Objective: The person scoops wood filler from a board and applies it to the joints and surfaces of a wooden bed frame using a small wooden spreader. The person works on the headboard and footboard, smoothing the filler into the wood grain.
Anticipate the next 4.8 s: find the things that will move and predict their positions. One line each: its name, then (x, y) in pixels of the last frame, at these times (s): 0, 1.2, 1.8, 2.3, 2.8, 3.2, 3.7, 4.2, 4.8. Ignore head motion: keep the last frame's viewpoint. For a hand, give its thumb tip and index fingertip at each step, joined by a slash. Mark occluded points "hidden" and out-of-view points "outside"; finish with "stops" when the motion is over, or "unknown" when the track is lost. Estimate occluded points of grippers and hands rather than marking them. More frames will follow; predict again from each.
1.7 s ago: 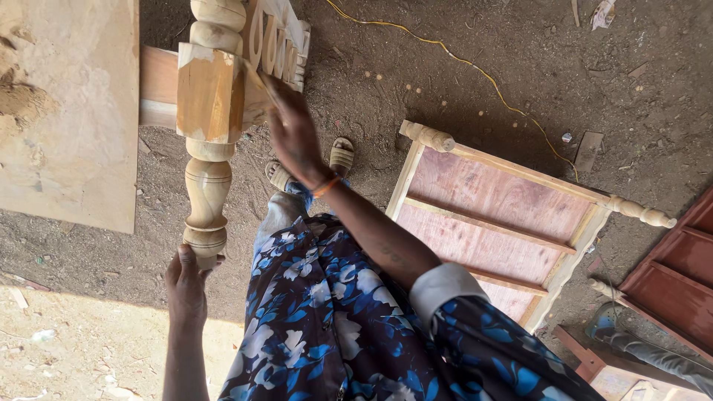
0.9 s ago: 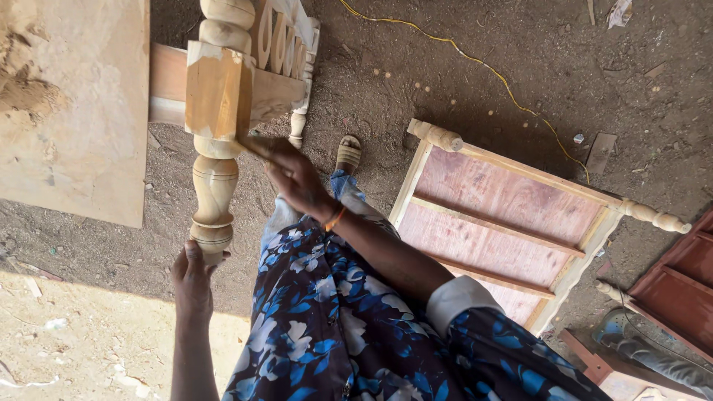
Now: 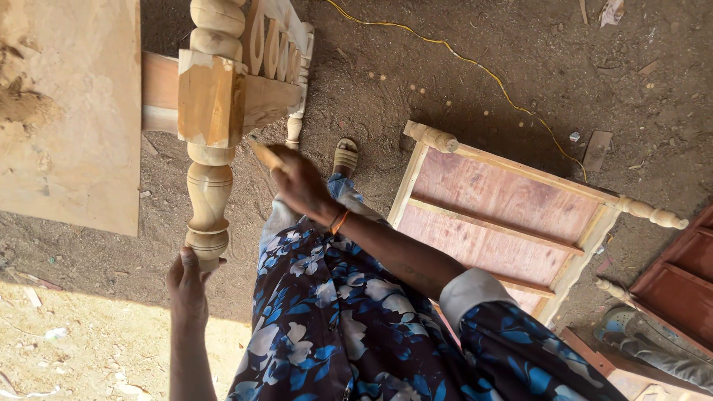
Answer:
small flat wooden spreader: (265, 155) outside outside outside outside outside outside outside outside
right hand: (276, 160)/(264, 134) outside outside outside outside outside outside outside outside

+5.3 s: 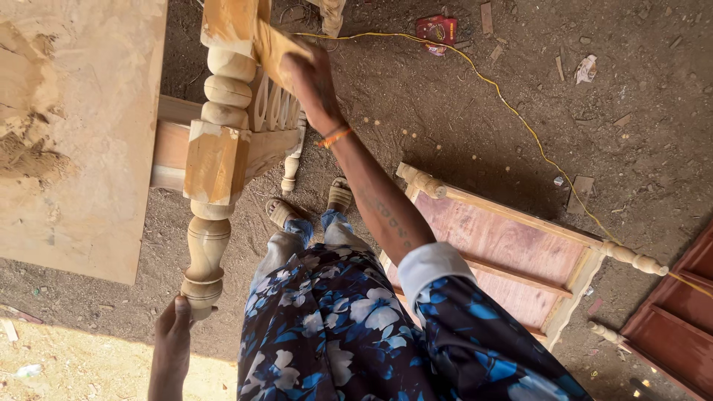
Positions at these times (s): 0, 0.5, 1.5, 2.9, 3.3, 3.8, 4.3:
small flat wooden spreader: (281, 53) (330, 142) (354, 206) (307, 274) (292, 275) (262, 266) (247, 232)
left hand: (180, 297)/(201, 293) (178, 295)/(198, 296) (49, 276)/(80, 249) (108, 299)/(134, 265) (174, 316)/(196, 288) (138, 282)/(150, 268) (158, 281)/(168, 272)
right hand: (282, 65)/(274, 45) (341, 144)/(342, 146) (366, 216)/(360, 198) (318, 287)/(315, 265) (304, 289)/(302, 265) (277, 280)/(271, 255) (266, 251)/(261, 234)

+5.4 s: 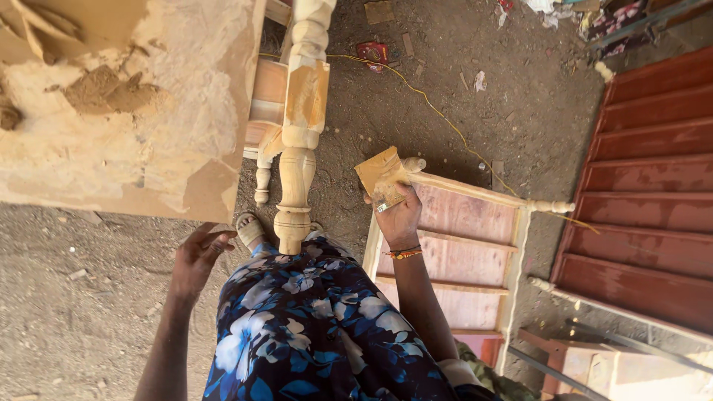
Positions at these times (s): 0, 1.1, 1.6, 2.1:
small flat wooden spreader: (383, 176) (429, 192) (369, 162) hidden
left hand: (225, 236)/(218, 221) (293, 202)/(293, 206) (252, 218)/(243, 210) (208, 202)/(219, 199)
right hand: (402, 184)/(392, 167) (446, 196)/(434, 186) (393, 157)/(373, 154) (99, 26)/(118, 19)

